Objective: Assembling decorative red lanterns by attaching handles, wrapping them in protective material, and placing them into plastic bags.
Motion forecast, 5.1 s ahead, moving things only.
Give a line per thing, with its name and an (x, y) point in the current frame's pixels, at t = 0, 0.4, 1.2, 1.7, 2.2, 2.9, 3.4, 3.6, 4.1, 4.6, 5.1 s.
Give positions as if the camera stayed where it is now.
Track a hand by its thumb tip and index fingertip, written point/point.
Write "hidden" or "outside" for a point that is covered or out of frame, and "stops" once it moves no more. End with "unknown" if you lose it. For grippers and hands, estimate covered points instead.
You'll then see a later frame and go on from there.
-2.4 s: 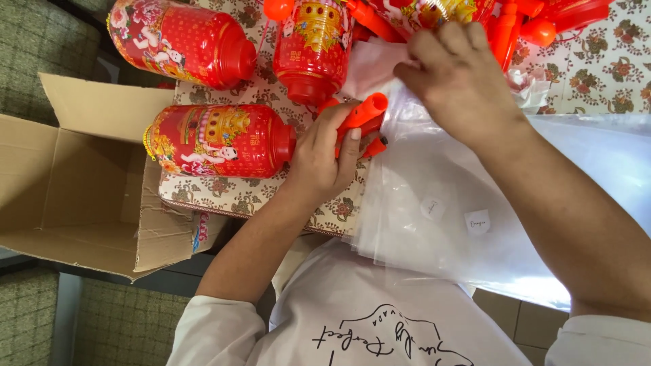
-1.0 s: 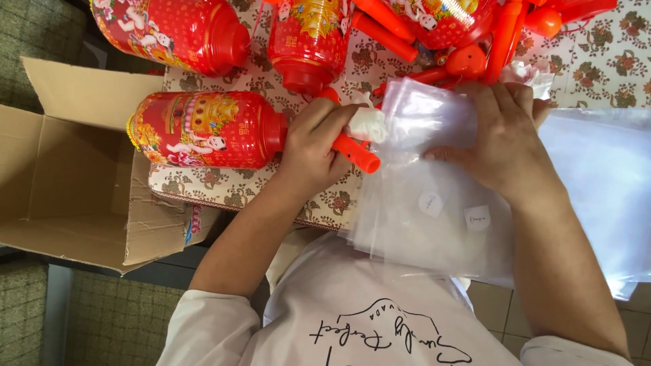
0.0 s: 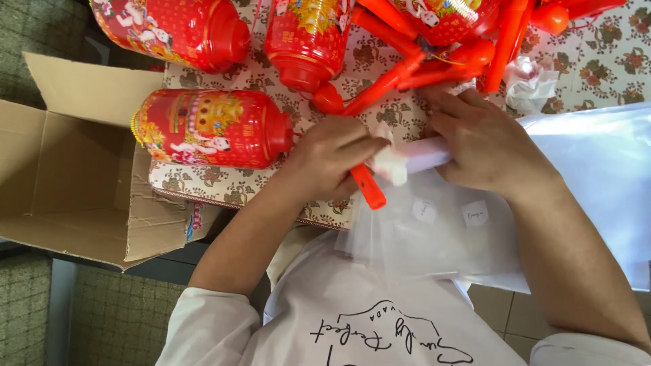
red plastic handle tube: (366, 184) (320, 138) (394, 171) (395, 189) (394, 183) (379, 89) (411, 70) (435, 67) (434, 85) (432, 90) (439, 85)
white tissue: (390, 163) (344, 110) (414, 156) (414, 178) (413, 171) (406, 101) (445, 87) (449, 98) (464, 86) (433, 76) (435, 119)
stack of clear plastic bags: (498, 203) (480, 196) (486, 200) (495, 199) (491, 200) (516, 187) stops
left hand: (378, 159)/(383, 148) (343, 121)/(345, 125) (388, 163)/(397, 150) (384, 173)/(387, 168) (377, 173)/(397, 159) (393, 106)/(397, 81) (391, 85)/(397, 59) (422, 87)/(421, 58) (421, 111)/(410, 95) (424, 113)/(413, 101) (420, 119)/(410, 105)
right hand: (449, 162)/(438, 138) (461, 125)/(447, 122) (435, 114)/(424, 103) (422, 106)/(419, 96) (404, 104)/(410, 91) (407, 124)/(403, 98) (449, 96)/(461, 79) (461, 96)/(451, 70) (462, 76)/(448, 68) (445, 99)/(433, 98) (428, 110)/(453, 89)

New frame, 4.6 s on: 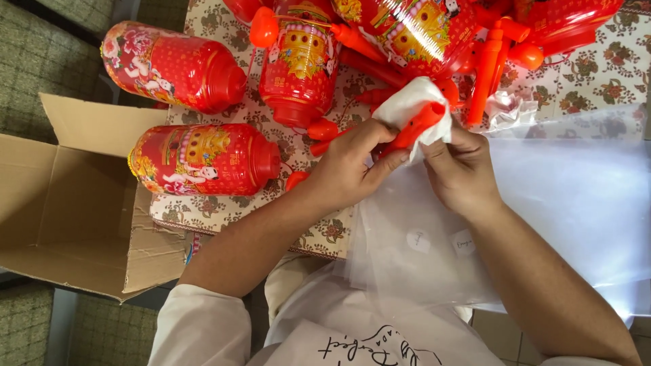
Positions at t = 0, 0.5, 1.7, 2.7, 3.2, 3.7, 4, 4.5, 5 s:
red plastic handle tube: (414, 129) (420, 125) (424, 141) (423, 138) (417, 139) (423, 129) (426, 124) (425, 126) (420, 130)
white tissue: (417, 114) (420, 155) (426, 159) (420, 154) (418, 148) (427, 146) stops
left hand: (407, 151)/(396, 139) (404, 156)/(394, 143) (414, 167)/(405, 152) (401, 158)/(408, 148) (410, 163)/(397, 142) (403, 152)/(399, 137) (410, 157)/(407, 143) (408, 157)/(404, 147) (405, 162)/(401, 146)
right hand: (429, 135)/(418, 133) (413, 147)/(434, 127) (427, 150)/(443, 144) (421, 151)/(431, 137) (416, 150)/(421, 137) (432, 136)/(439, 122) (437, 133)/(442, 124) (446, 124)/(447, 118) (435, 127)/(446, 112)

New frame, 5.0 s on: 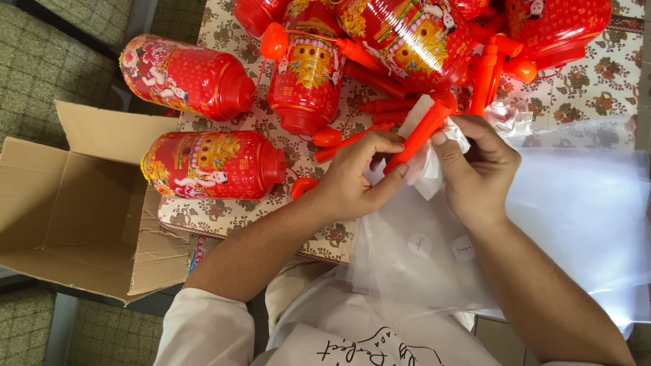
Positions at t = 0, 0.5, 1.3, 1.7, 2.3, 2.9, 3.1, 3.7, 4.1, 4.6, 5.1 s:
red plastic handle tube: (419, 136) (410, 134) (403, 131) (399, 129) (421, 146) (421, 136) (396, 153) (381, 130) (394, 148) (389, 139) (392, 149)
white tissue: (429, 153) (427, 130) (418, 135) (416, 147) (434, 144) (411, 135) (415, 157) (406, 149) (412, 155) (415, 152) (411, 158)
left hand: (405, 167)/(401, 151) (411, 172)/(404, 114) (405, 169)/(400, 111) (402, 167)/(395, 111) (404, 166)/(424, 130) (408, 175)/(396, 109) (391, 159)/(391, 110) (378, 138)/(383, 109) (393, 151)/(403, 128) (382, 146)/(383, 125) (390, 156)/(397, 129)
right hand: (433, 135)/(444, 121) (414, 149)/(421, 135) (414, 149)/(413, 133) (418, 156)/(415, 130) (440, 148)/(444, 122) (412, 157)/(422, 132) (393, 162)/(397, 133) (400, 165)/(404, 139) (408, 156)/(414, 125) (406, 154)/(401, 130) (406, 160)/(399, 136)

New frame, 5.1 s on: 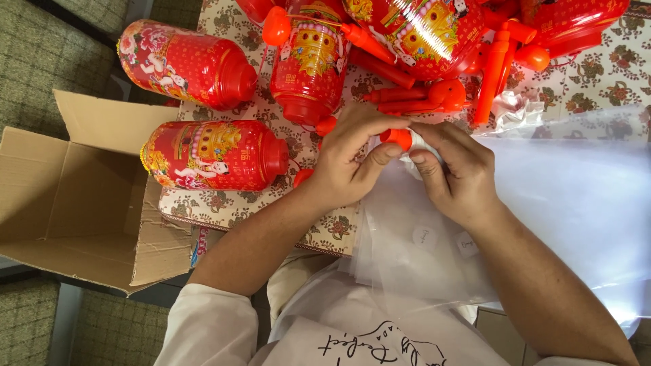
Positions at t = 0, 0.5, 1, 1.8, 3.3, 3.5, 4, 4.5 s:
red plastic handle tube: (400, 138) (404, 140) (403, 142) (409, 137) (393, 126) (391, 131) (385, 139) (399, 137)
white tissue: (420, 147) (421, 143) (420, 147) (427, 147) (430, 139) (425, 144) (423, 150) (439, 143)
left hand: (398, 146)/(406, 117) (403, 146)/(405, 120) (408, 150)/(407, 127) (405, 145)/(408, 131) (355, 123)/(361, 119) (361, 130)/(355, 120) (375, 140)/(367, 121) (378, 139)/(373, 124)
right hand: (415, 149)/(407, 125) (409, 152)/(411, 120) (406, 151)/(408, 127) (410, 148)/(412, 119) (420, 142)/(418, 116) (418, 148)/(412, 127) (428, 151)/(412, 130) (451, 150)/(431, 122)

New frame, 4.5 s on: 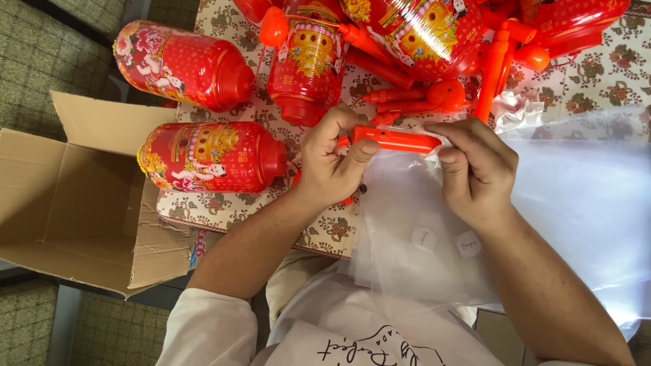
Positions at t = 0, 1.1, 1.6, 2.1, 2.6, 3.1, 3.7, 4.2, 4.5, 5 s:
red plastic handle tube: (397, 139) (393, 129) (396, 141) (391, 133) (400, 126) (436, 136) (430, 138) (436, 136) (436, 129) (443, 127)
white tissue: (437, 145) (430, 123) (425, 144) (437, 135) (452, 124) (462, 115) (442, 124) (461, 120) (455, 113) (460, 112)
left hand: (376, 141)/(371, 126) (382, 131)/(382, 108) (403, 147)/(403, 122) (377, 135)/(385, 114) (372, 133)/(371, 120) (412, 167)/(397, 160) (405, 155)/(406, 132) (409, 153)/(404, 139) (409, 150)/(400, 137) (405, 154)/(407, 138)
right hand: (449, 152)/(429, 124) (426, 139)/(427, 109) (409, 145)/(411, 123) (424, 140)/(426, 117) (448, 138)/(453, 108) (481, 132)/(492, 92) (464, 147)/(467, 110) (473, 142)/(489, 113) (472, 133)/(478, 103) (471, 134)/(465, 116)

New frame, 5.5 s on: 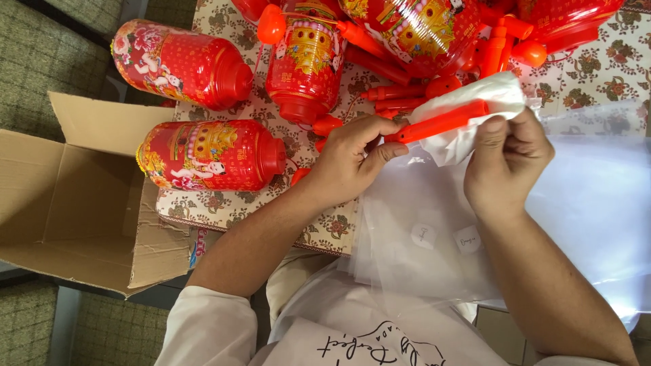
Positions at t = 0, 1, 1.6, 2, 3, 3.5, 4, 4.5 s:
red plastic handle tube: (439, 122) (392, 126) (395, 131) (394, 129) (385, 120) (392, 132) (403, 130) (414, 117)
white tissue: (470, 114) (418, 136) (424, 141) (426, 140) (429, 136) (417, 143) (428, 137) (434, 126)
left hand: (403, 148)/(403, 135) (395, 129)/(405, 109) (402, 136)/(400, 113) (394, 135)/(392, 110) (352, 115)/(359, 97) (389, 129)/(382, 123) (396, 136)/(410, 117) (329, 195)/(346, 173)
right hand: (496, 119)/(485, 108) (414, 137)/(413, 115) (407, 144)/(411, 119) (410, 141)/(411, 116) (420, 138)/(419, 112) (401, 144)/(403, 120) (411, 140)/(414, 113) (422, 131)/(427, 106)

